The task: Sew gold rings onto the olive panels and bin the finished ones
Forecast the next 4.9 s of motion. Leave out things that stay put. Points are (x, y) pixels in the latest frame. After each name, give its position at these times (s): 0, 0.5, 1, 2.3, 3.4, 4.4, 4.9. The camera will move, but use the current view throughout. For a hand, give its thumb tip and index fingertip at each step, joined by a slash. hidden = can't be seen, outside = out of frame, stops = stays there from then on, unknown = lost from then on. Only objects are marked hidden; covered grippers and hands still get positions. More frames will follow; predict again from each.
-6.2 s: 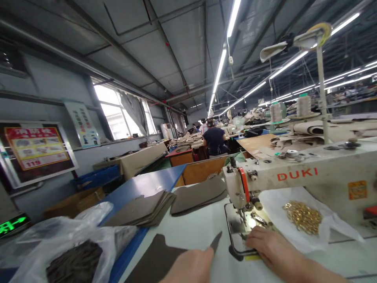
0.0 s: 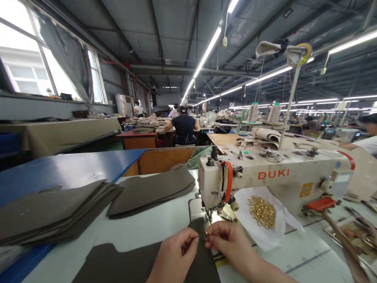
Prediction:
olive fabric panel: (141, 267) (141, 267) (141, 267) (141, 267) (141, 267) (141, 267) (149, 264)
gold ring: (206, 233) (206, 235) (202, 239) (199, 251) (203, 241) (202, 242) (206, 246)
small olive fabric tab: (197, 237) (204, 240) (199, 241) (199, 253) (205, 242) (205, 241) (210, 246)
left hand: (197, 240)/(200, 250) (202, 244)/(203, 255) (203, 242)/(202, 244) (197, 252)/(197, 248) (203, 245)/(205, 251) (202, 245)/(205, 255) (195, 239)/(197, 229)
right hand: (205, 239)/(204, 240) (208, 239)/(202, 241) (207, 241)/(206, 240) (201, 258)/(205, 249) (204, 248)/(209, 243) (204, 246)/(206, 247) (212, 249)/(215, 250)

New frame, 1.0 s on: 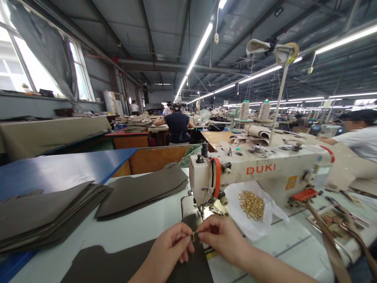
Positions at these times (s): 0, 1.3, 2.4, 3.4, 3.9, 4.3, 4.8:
olive fabric panel: (135, 263) (135, 263) (135, 263) (135, 263) (139, 263) (138, 274) (138, 276)
gold ring: (194, 235) (191, 246) (194, 237) (194, 238) (197, 242) (193, 239) hidden
small olive fabric tab: (191, 237) (190, 249) (196, 237) (196, 237) (201, 241) (198, 239) (202, 240)
left hand: (194, 238)/(193, 240) (188, 248)/(188, 244) (194, 241)/(197, 247) (194, 241)/(196, 250) (187, 236)/(190, 226) (188, 255)/(193, 237) (198, 236)/(201, 243)
right hand: (199, 237)/(197, 236) (192, 253)/(196, 245) (194, 244)/(200, 238) (195, 241)/(197, 243) (204, 244)/(206, 245) (195, 239)/(200, 240) (199, 238)/(202, 240)

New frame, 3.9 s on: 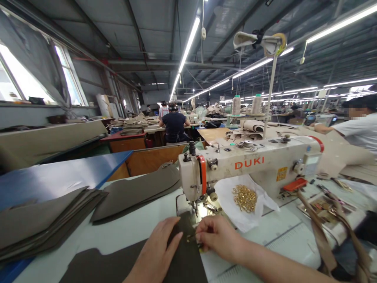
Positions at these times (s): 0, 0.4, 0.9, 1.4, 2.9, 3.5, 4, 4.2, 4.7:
olive fabric panel: (133, 263) (132, 273) (133, 275) (133, 269) stops
small olive fabric tab: (194, 237) (191, 236) (196, 236) (199, 235) (200, 236) (200, 228) (200, 227) (200, 228) hidden
left hand: (180, 234)/(183, 224) (181, 251)/(186, 234) (190, 233)/(194, 239) stops
right hand: (196, 240)/(198, 241) (189, 236)/(193, 237) (193, 235)/(195, 236) (200, 229)/(198, 232) (205, 265)/(207, 262) (196, 267)/(200, 265) (196, 267)/(201, 268) (196, 267)/(201, 268) (197, 256)/(195, 252)

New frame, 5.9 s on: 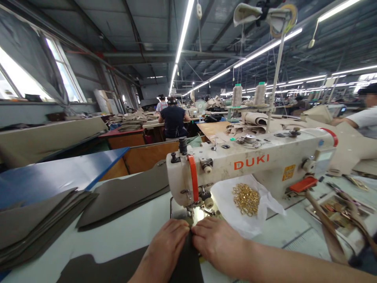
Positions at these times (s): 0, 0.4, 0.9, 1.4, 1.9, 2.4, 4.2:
olive fabric panel: (130, 267) (140, 245) (142, 239) (134, 249) (136, 248) (142, 239) (126, 161)
left hand: (187, 230)/(192, 235) (190, 217)/(193, 223) (190, 216)/(194, 219) (185, 225)/(193, 220) (182, 232)/(192, 223) (179, 229)/(191, 222) (103, 186)/(119, 171)
right hand: (195, 250)/(197, 249) (195, 236)/(197, 235) (196, 235)/(197, 234) (193, 243)/(196, 240) (193, 242)/(196, 242) (193, 238)/(197, 238) (189, 252)/(183, 257)

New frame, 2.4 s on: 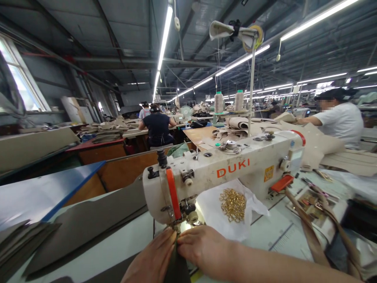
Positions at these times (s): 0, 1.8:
olive fabric panel: (118, 274) (93, 182)
left hand: (163, 253)/(178, 241) (63, 217)/(87, 194)
right hand: (181, 260)/(185, 259) (175, 279)/outside

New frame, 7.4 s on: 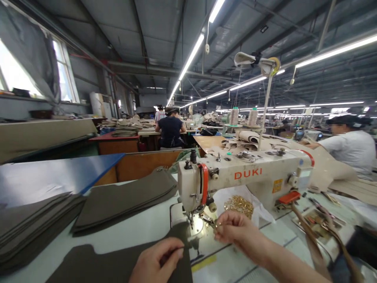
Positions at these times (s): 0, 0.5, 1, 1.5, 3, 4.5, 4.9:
olive fabric panel: (121, 266) (121, 266) (121, 266) (121, 266) (121, 266) (121, 266) (118, 274)
gold ring: (216, 226) (194, 243) (185, 243) (184, 242) (183, 248) (183, 248) (188, 251)
small olive fabric tab: hidden hidden (180, 247) (182, 247) (179, 251) (185, 247) (192, 248)
left hand: (181, 253)/(185, 255) (180, 252)/(184, 257) (180, 247)/(181, 253) (177, 253)/(177, 266) (187, 247)/(181, 249) (182, 254)/(180, 253) (177, 245)/(180, 234)
right hand: (216, 231)/(217, 230) (196, 244)/(198, 239) (186, 248)/(184, 248) (186, 249)/(185, 250) (182, 247)/(184, 248) (188, 251)/(187, 255) (197, 252)/(195, 254)

